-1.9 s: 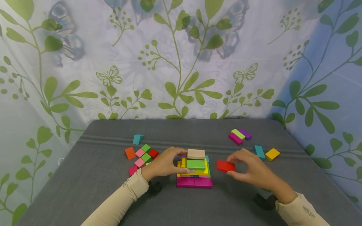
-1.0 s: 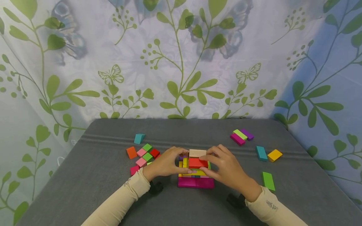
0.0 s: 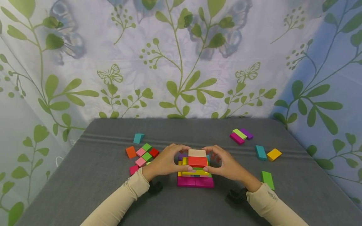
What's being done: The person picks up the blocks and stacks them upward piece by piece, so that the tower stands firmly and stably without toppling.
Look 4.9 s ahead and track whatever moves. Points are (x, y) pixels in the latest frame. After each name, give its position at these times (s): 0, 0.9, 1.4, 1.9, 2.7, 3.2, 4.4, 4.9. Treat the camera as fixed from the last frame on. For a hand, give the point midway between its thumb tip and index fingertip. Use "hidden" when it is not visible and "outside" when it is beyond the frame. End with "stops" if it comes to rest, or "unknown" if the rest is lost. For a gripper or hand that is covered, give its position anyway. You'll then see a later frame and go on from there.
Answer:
teal rectangular block: (261, 153) (260, 153) (250, 154) (225, 150) (199, 151) stops
green rectangular block: (268, 180) (268, 180) (268, 180) (268, 180) (268, 180) (268, 180) (260, 181) (235, 168)
right hand: (206, 161) (262, 148) (259, 155) (234, 151) (207, 153) (205, 153) (265, 182) (242, 172)

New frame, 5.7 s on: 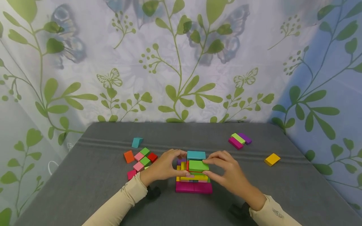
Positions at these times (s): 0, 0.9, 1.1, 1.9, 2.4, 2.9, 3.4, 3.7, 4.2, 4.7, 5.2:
magenta rectangular block: (236, 143) (236, 143) (236, 143) (235, 142) (236, 143) (220, 136) (202, 149) (197, 153) stops
right hand: (207, 169) (205, 160) (205, 160) (241, 144) (243, 146) (227, 138) (210, 151) (206, 155) (205, 154) (229, 134) (245, 140)

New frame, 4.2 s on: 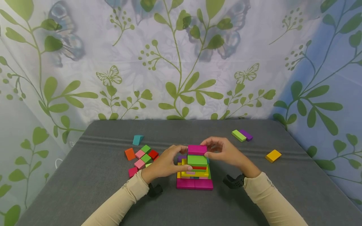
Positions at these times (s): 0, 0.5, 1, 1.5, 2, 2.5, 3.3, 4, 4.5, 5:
lime rectangular block: (239, 136) (239, 135) (239, 135) (238, 136) (230, 144) (218, 137) (200, 160) (198, 157) stops
right hand: (206, 151) (229, 131) (246, 137) (245, 141) (238, 148) (228, 141) (209, 163) (208, 156) (207, 155) (204, 157)

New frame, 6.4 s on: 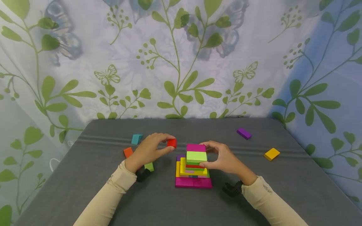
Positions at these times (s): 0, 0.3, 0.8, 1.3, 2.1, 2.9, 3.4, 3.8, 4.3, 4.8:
bright red cube: (171, 143) (183, 142) (191, 144) stops
dark red cube: (151, 153) (151, 153) (151, 153) hidden hidden (154, 154) (171, 135) (189, 133) (202, 145) (202, 146)
left hand: (177, 146) (188, 145) (197, 147) (193, 145) (184, 140) (156, 155) (172, 138) (191, 137) (203, 147) (202, 149)

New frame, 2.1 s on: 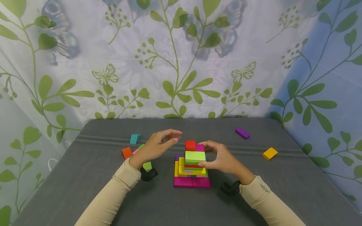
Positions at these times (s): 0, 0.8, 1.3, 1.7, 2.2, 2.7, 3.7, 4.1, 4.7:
dark red cube: hidden (153, 154) (169, 135) (188, 133) (201, 145) stops
left hand: (182, 140) (154, 155) (171, 138) (190, 136) (202, 147) (201, 148) (197, 146) (197, 146) (172, 139)

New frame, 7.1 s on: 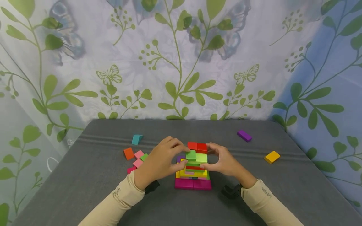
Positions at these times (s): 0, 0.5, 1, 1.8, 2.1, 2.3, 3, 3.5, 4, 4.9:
lime cube: (150, 168) (150, 168) (150, 168) (149, 167) (153, 168) (159, 170) (168, 161) (192, 145) (204, 157) (202, 155)
left hand: (190, 158) (192, 158) (181, 149) (151, 169) (154, 172) (160, 173) (169, 164) (193, 149) (205, 158) (198, 150)

